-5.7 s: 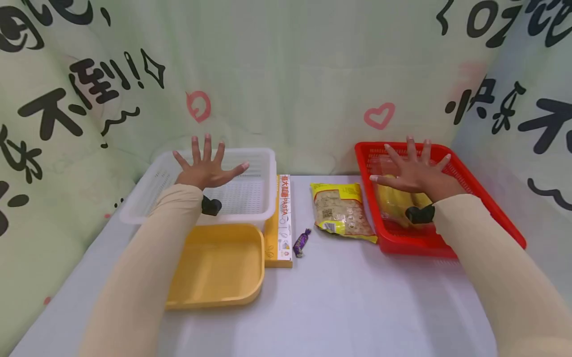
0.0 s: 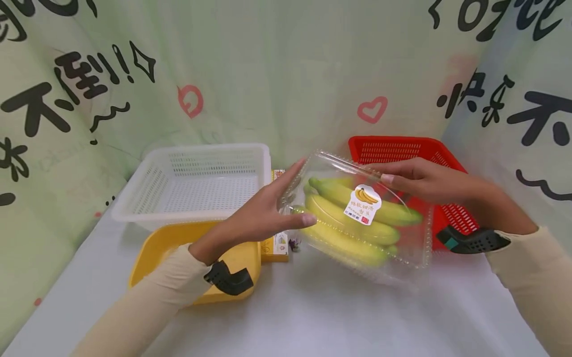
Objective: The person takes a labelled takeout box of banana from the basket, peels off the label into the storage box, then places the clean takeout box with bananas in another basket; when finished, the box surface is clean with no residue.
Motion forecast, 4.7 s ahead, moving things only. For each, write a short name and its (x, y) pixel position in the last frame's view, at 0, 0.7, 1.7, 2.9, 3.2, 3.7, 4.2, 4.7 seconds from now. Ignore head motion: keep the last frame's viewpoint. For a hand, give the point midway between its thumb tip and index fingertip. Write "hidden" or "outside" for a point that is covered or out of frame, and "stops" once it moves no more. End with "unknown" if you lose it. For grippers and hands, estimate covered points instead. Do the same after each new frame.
clear plastic box of bananas: (357, 216) (337, 266) (341, 292) stops
white sticker label with banana picture: (363, 204) (343, 259) (343, 283) stops
left hand: (319, 185) (298, 250) (303, 288) (303, 285) stops
right hand: (378, 180) (355, 222) (346, 246) (342, 260) (344, 261) (343, 264) (346, 267) (347, 261)

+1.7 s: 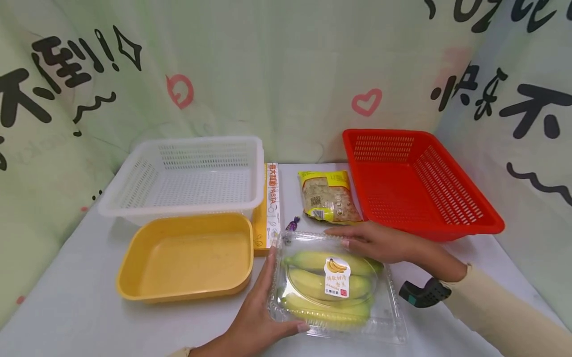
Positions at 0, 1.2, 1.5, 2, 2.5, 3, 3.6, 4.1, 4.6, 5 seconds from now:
white sticker label with banana picture: (337, 277) (337, 276) (337, 276) (338, 277) (338, 277) (339, 274) (342, 259) (336, 249) (328, 242) (310, 237)
right hand: (340, 240) (336, 254) (337, 255) (337, 258) (339, 261) (341, 255) (348, 243) (346, 241) (337, 233) (321, 228)

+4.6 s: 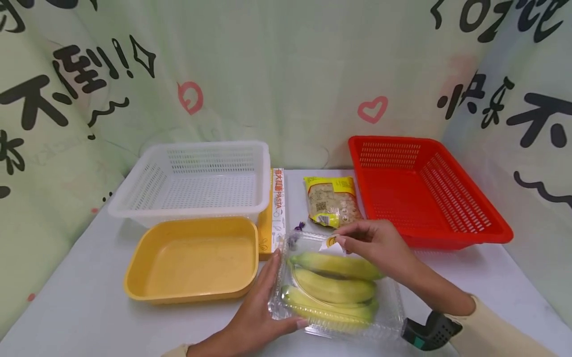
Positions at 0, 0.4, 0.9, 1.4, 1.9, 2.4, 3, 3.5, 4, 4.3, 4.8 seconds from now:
white sticker label with banana picture: (333, 246) (315, 241) (291, 235) (260, 240) (242, 241) (234, 246) (249, 256) stops
left hand: (299, 281) (299, 280) (287, 267) (254, 253) (221, 256) (171, 254) (164, 259) (164, 260) (165, 258) (162, 255) (190, 243)
right hand: (342, 237) (326, 232) (303, 227) (276, 231) (259, 235) (249, 237) (250, 238) (252, 230) (286, 221) (306, 224) (350, 224)

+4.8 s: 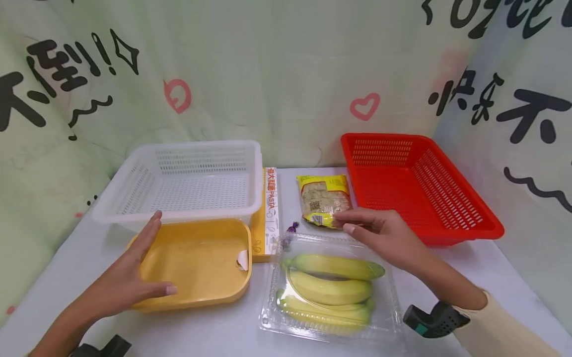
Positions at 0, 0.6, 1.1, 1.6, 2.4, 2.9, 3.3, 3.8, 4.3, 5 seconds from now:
clear plastic box of bananas: (330, 289) (330, 289) (330, 289) (330, 287) (333, 283) (325, 274) (313, 262) (285, 227) (238, 194) (199, 176)
left hand: (180, 248) (225, 268) (258, 291) (291, 292) (293, 281) (282, 274) (268, 262) (237, 224) (200, 193) (164, 172)
right hand: (345, 224) (387, 248) (392, 271) (396, 286) (395, 286) (390, 278) (379, 263) (350, 227) (301, 191) (253, 168)

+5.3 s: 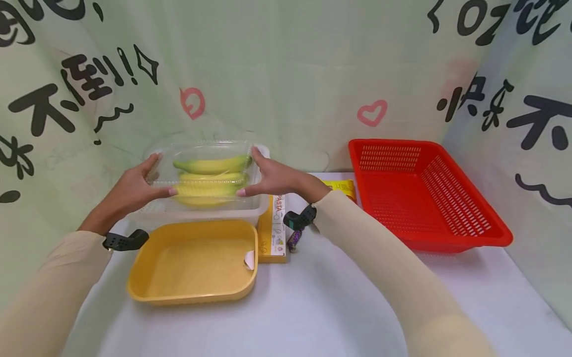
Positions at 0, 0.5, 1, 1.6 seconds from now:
clear plastic box of bananas: (208, 177) (208, 182) (211, 185) (215, 192)
left hand: (179, 172) (183, 179) (189, 183) (192, 189)
right hand: (255, 169) (253, 176) (254, 180) (255, 184)

